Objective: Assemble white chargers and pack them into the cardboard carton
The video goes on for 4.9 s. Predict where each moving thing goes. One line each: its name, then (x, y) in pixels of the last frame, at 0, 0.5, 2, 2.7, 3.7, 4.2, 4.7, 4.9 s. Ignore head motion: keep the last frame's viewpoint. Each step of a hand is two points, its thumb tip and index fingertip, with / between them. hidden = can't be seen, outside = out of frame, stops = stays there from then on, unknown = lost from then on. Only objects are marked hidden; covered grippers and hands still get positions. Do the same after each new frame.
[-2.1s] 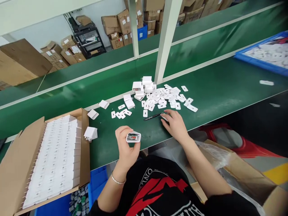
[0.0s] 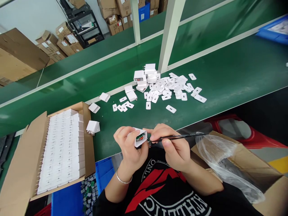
white charger body: (140, 138) (140, 133) (139, 131) (139, 132) (139, 133) (142, 128) (140, 128) (139, 128)
white charger end cap: (171, 109) (171, 109) (142, 132) (141, 134) (138, 136) (141, 133) (139, 133) (138, 132)
black tweezers: (178, 137) (164, 143) (132, 120) stops
left hand: (142, 136)/(140, 131) (142, 133)/(139, 127) (136, 134)/(141, 126) (135, 132)/(140, 129) (133, 137)/(138, 130) (137, 133)/(142, 123) (135, 132)/(140, 125) (134, 132)/(140, 126)
right hand: (162, 141)/(150, 140) (148, 143)/(139, 141) (143, 129)/(146, 135) (136, 130)/(145, 128) (143, 126)/(133, 126) (144, 127)/(142, 125) (139, 131)/(140, 126) (137, 133)/(138, 126)

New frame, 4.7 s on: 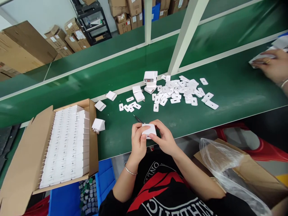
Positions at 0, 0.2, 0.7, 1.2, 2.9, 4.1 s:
white charger end cap: (156, 107) (156, 107) (156, 107) (156, 107) (156, 107) (163, 120)
left hand: (144, 134)/(149, 128) (143, 135)/(148, 129) (146, 134)/(149, 129) (142, 133)/(147, 129) (87, 108)/(81, 106) (144, 100)/(138, 92)
right hand: (148, 133)/(149, 129) (145, 136)/(146, 128) (146, 137)/(149, 127) (148, 138)/(149, 127) (160, 118)/(161, 107) (163, 124)/(162, 117)

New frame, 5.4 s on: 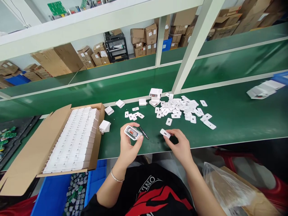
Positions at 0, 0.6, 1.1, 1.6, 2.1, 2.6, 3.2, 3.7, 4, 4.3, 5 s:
white charger body: (133, 133) (143, 138) (146, 135) (149, 134) (147, 133) (147, 132) (145, 137) (93, 112) (93, 105) (97, 105) (98, 106)
white charger end cap: (165, 133) (145, 138) (146, 139) (149, 139) (146, 140) (147, 139) hidden hidden hidden hidden hidden
left hand: (141, 135)/(135, 126) (142, 141)/(145, 131) (142, 137)/(147, 132) (147, 137)/(151, 136) (138, 135)/(142, 124) (139, 135)/(141, 125) (140, 138)/(144, 128) (100, 117)/(95, 113) (96, 105)/(94, 103) (99, 106)/(97, 103) (100, 107)/(98, 104)
right hand: (165, 136)/(165, 133) (148, 141)/(145, 136) (148, 136)/(146, 130) (150, 138)/(149, 132) (147, 140)/(149, 128) (148, 141)/(149, 128) (141, 145)/(142, 133) (139, 139)/(140, 126) (157, 128)/(158, 125) (155, 129)/(156, 127) (155, 130)/(155, 129)

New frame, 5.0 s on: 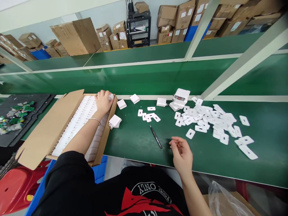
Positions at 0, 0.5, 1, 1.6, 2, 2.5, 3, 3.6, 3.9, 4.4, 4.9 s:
left hand: (113, 98)/(110, 94) (109, 101)/(112, 95) (109, 100)/(112, 95) (108, 100)/(108, 94) (109, 98)/(108, 95) (117, 81)/(119, 87) (116, 83)/(119, 88) (109, 95)/(108, 93) (109, 96)/(108, 95) (111, 99)/(107, 99) (111, 101)/(108, 97)
right hand: (172, 141)/(172, 139) (172, 142)/(171, 139) (172, 142)/(171, 140) (172, 142)/(170, 140) (171, 143)/(169, 140) (170, 142)/(168, 141) stops

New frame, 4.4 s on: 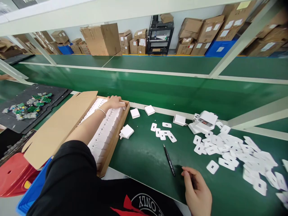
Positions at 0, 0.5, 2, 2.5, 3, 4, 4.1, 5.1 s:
white charger body: (207, 119) (207, 119) (207, 119) (210, 117) (185, 138) (179, 165) (183, 176) (182, 188)
white charger end cap: (212, 167) (212, 167) (212, 167) (212, 167) (213, 165) (230, 186) (230, 188) (209, 208)
white charger body: hidden hidden hidden hidden (191, 145) (183, 147) stops
right hand: (184, 173)/(183, 171) (185, 172)/(182, 170) (188, 174)/(182, 171) (189, 176)/(183, 172) (208, 177)/(214, 168) (234, 194)/(234, 188) (233, 194)/(232, 189) outside/(212, 204)

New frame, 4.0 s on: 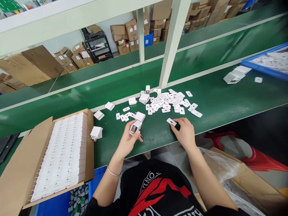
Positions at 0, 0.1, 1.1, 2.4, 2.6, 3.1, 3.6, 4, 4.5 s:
white charger body: (135, 128) (140, 132) (143, 139) (141, 139) (141, 138) (141, 139) (142, 139) (141, 140) (80, 163)
white charger end cap: (171, 122) (171, 122) (153, 137) (142, 142) (141, 142) (142, 144) (143, 142) (142, 147) hidden
left hand: (140, 131)/(138, 122) (144, 136)/(142, 126) (145, 140)/(146, 138) (137, 139)/(143, 135) (136, 139)/(141, 132) (138, 142)/(144, 137) (140, 140)/(145, 135) (132, 141)/(138, 132) (86, 163)/(75, 158)
right hand: (172, 123)/(173, 121) (171, 124)/(171, 122) (155, 140)/(150, 133) (147, 133)/(138, 134) (142, 137)/(139, 134) (141, 140)/(140, 135) (145, 136)/(142, 135) (143, 145)/(140, 134) (144, 132)/(143, 123)

